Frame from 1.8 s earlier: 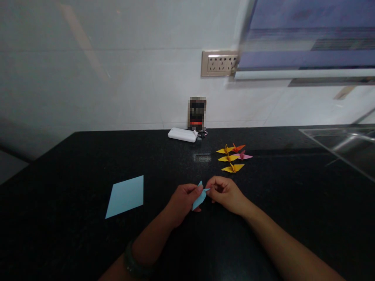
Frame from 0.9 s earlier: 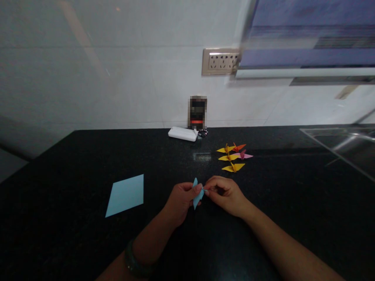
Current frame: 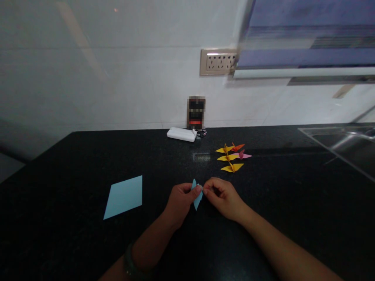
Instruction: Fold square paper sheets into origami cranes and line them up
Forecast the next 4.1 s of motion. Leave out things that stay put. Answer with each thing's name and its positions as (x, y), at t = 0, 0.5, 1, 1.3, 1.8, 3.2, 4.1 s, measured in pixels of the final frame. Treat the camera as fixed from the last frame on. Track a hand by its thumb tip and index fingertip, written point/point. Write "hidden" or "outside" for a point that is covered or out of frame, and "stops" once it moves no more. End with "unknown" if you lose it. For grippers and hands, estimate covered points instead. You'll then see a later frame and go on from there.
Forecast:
light blue origami crane: (197, 196) (196, 196) (196, 196) (198, 196) (202, 186) (202, 180) (203, 179)
left hand: (202, 186)/(202, 194) (202, 186)/(202, 193) (202, 188)/(201, 195) (201, 186)/(202, 190) (201, 185)/(194, 178) (195, 180)/(196, 186) (195, 180)/(195, 184)
right hand: (205, 190)/(205, 195) (203, 190)/(203, 194) (202, 191)/(204, 194) (203, 190)/(207, 195) (205, 182)/(208, 189) (209, 180)/(208, 185) (213, 176)/(215, 181)

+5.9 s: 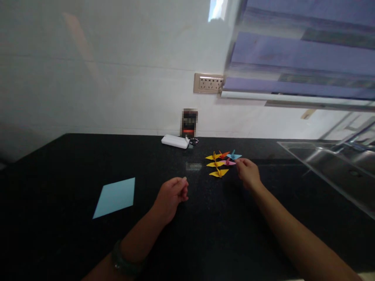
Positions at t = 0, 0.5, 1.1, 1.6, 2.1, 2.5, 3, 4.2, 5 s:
light blue paper sheet: (116, 197) (117, 196) (138, 263) (154, 227) (153, 231) (154, 231) (112, 207) (190, 170) (179, 184)
yellow paper sheet: hidden hidden hidden (163, 229) (159, 214) (157, 204) (155, 192) (126, 186) (126, 186)
left hand: (188, 180)/(188, 187) (121, 214)/(117, 188) outside (146, 248)/(147, 254) (161, 250)/(156, 247) (162, 248)/(155, 246) (97, 229)/(97, 232) (181, 179)/(183, 172) (172, 174)/(179, 172)

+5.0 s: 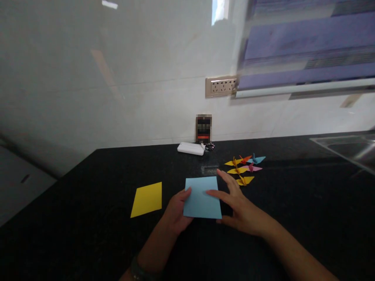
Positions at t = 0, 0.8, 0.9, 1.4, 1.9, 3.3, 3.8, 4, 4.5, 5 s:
light blue paper sheet: (202, 197) (206, 197) (207, 197) (211, 199) (211, 207) (212, 208) (212, 208) (212, 209) (215, 211) (215, 212)
left hand: (194, 187)/(200, 185) (192, 186)/(204, 186) (203, 195)/(204, 187) (208, 199)/(207, 194) (210, 200)/(213, 200) (210, 202)/(212, 204) (209, 202)/(212, 205) (209, 201)/(212, 206) (211, 204)/(213, 212) (212, 205)/(214, 213)
right hand: (221, 217)/(209, 193) (216, 192)/(215, 196) (216, 193)/(216, 197) (218, 192)/(221, 197) (216, 192)/(217, 197) stops

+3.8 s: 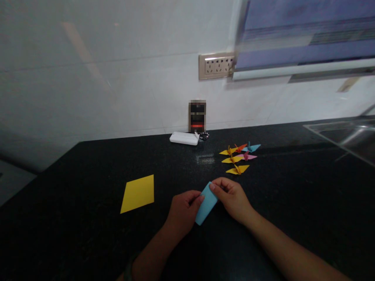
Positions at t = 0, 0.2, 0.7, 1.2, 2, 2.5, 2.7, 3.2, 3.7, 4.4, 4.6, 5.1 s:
light blue paper sheet: (206, 203) (206, 204) (209, 206) (209, 206) (202, 194) (206, 192) (202, 194) (205, 199) (204, 199) (205, 191) (204, 179) (198, 193)
left hand: (203, 196)/(206, 199) (202, 196)/(205, 200) (205, 198)/(207, 206) (206, 199)/(207, 207) (199, 189)/(201, 192) (202, 192)/(202, 195) (200, 194)/(189, 174) (197, 196)/(202, 196) (197, 195)/(201, 190) (191, 189)/(194, 188) (189, 184)/(185, 176) (200, 189)/(204, 190)
right hand: (210, 185)/(209, 189) (209, 185)/(210, 189) (210, 187)/(210, 191) (209, 186)/(209, 190) (206, 192)/(210, 197) (213, 184)/(213, 188) (213, 191)/(209, 194) (210, 197)/(205, 199) (211, 197)/(206, 197) (213, 193)/(211, 182) (218, 186)/(214, 187) (206, 210)/(200, 214)

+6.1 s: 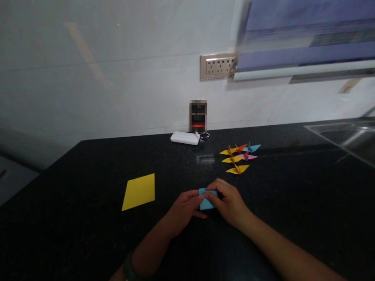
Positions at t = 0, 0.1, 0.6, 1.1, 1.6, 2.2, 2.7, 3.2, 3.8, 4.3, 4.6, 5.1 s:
light blue paper sheet: (207, 200) (208, 201) (207, 200) (206, 197) (205, 196) (205, 203) (211, 195) (211, 195) (209, 199) (206, 188) stops
left hand: (205, 195)/(209, 196) (209, 200)/(213, 200) (208, 196)/(214, 200) (204, 192)/(212, 194) (202, 191)/(207, 197) (202, 194)/(204, 203) (204, 196)/(205, 204) (203, 197)/(201, 208) (205, 203)/(200, 212) (203, 195)/(200, 206) stops
right hand: (207, 193)/(206, 194) (207, 192)/(207, 195) (208, 192)/(208, 196) (206, 193)/(206, 183) (208, 188)/(209, 192) (206, 194)/(205, 200) (212, 187)/(210, 192) (212, 186)/(211, 191) (210, 193)/(209, 199) (202, 201)/(203, 198) stops

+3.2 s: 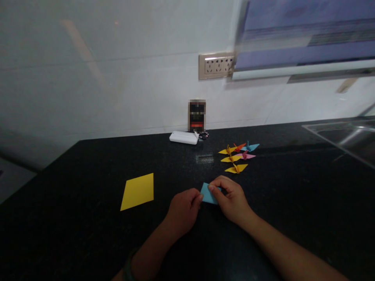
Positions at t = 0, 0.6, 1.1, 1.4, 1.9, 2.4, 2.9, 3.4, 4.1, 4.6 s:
light blue paper sheet: (209, 194) (207, 198) (204, 187) (205, 186) (206, 187) (203, 185) (206, 186) (203, 185) (206, 184) (202, 188)
left hand: (201, 196)/(199, 207) (204, 201)/(198, 210) (201, 194)/(198, 204) (201, 193)/(200, 205) (201, 193)/(199, 207) (198, 190)/(194, 203) (201, 194)/(200, 205) (200, 192)/(198, 202) (198, 187)/(201, 194) (192, 184)/(200, 190)
right hand: (211, 186)/(209, 190) (209, 192)/(208, 198) (200, 200)/(201, 197) (201, 199)/(201, 196) (202, 200)/(202, 197) (210, 192)/(214, 194) (201, 193)/(204, 199) (205, 188)/(212, 197) (208, 187)/(205, 187) (205, 193)/(201, 189)

